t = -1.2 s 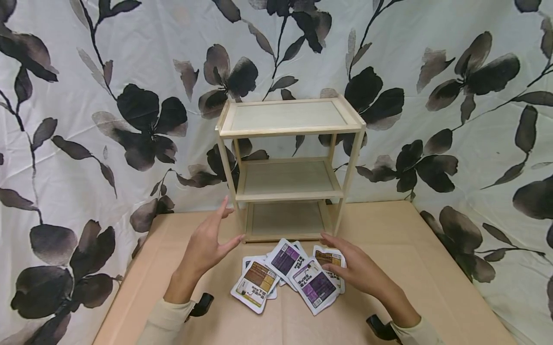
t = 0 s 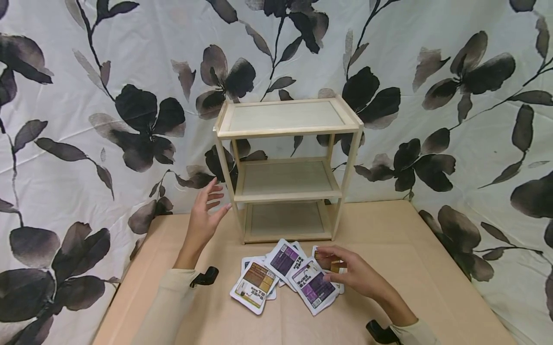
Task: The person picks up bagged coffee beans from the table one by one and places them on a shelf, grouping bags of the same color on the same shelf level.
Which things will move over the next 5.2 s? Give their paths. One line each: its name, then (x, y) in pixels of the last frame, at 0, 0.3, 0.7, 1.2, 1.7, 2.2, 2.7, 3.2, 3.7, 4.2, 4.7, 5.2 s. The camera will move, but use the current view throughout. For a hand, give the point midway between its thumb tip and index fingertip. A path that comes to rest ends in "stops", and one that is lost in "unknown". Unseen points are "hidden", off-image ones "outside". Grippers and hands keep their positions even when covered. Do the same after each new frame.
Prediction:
left hand: (229, 193) (231, 190) (234, 183) stops
right hand: (325, 265) (326, 266) (325, 268) (325, 269) (324, 269) (320, 270) (315, 275) (315, 282) (318, 273) (319, 270) (321, 262) (318, 273)

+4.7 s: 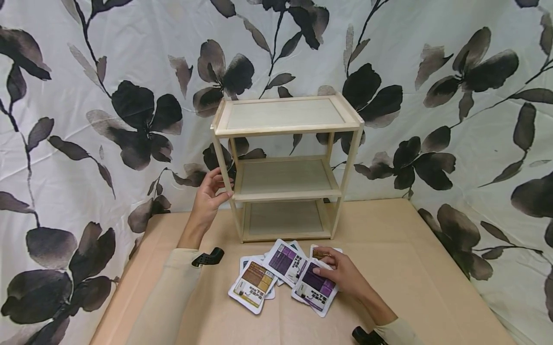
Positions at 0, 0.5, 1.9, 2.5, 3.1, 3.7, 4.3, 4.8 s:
purple and white coffee bag: (317, 286) (311, 291) (309, 292) (307, 275) (311, 257) (316, 232) (322, 207) (321, 190)
right hand: (321, 261) (318, 273) (313, 280) (316, 265) (323, 246) (330, 220) (338, 196) (338, 179)

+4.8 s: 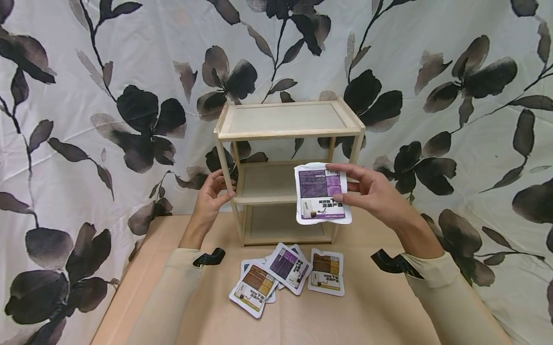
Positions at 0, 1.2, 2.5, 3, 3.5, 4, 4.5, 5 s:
purple and white coffee bag: (322, 194) (329, 132) (320, 105) (313, 114) stops
right hand: (339, 183) (350, 121) (337, 96) (338, 95) (341, 101) (336, 129) (325, 166) (323, 196)

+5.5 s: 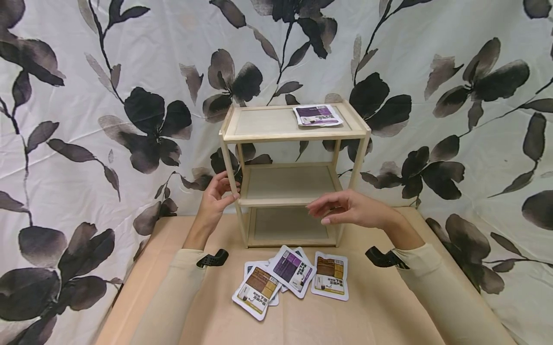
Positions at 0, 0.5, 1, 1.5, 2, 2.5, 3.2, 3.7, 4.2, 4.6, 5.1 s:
right hand: (324, 217) (316, 233) (309, 246) (306, 256) (301, 262) (297, 269) (304, 275) (305, 274) (307, 272) (309, 270) (307, 263)

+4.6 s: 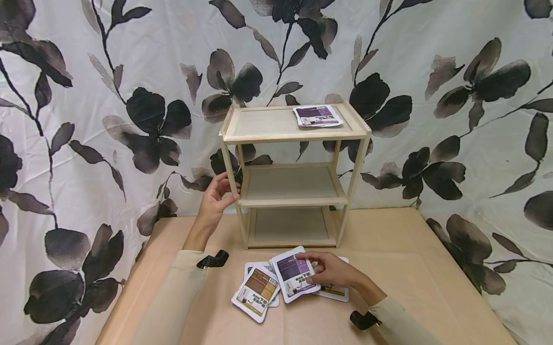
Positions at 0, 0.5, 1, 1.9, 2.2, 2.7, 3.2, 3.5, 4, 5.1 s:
purple and white coffee bag: (295, 274) (293, 268) (292, 262) (294, 234) (297, 220) (296, 202) (293, 180) (292, 169) (287, 147) (274, 112)
right hand: (309, 270) (307, 264) (307, 257) (313, 229) (316, 217) (318, 198) (316, 176) (313, 165) (308, 143) (291, 108)

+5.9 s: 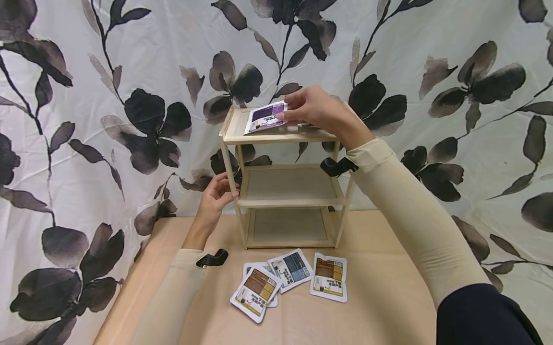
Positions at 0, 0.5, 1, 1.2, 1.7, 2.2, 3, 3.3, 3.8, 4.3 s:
right hand: (287, 108) (292, 105) (297, 122) (300, 128) (297, 160) (294, 185) (287, 215) (285, 232) (282, 245) (277, 262)

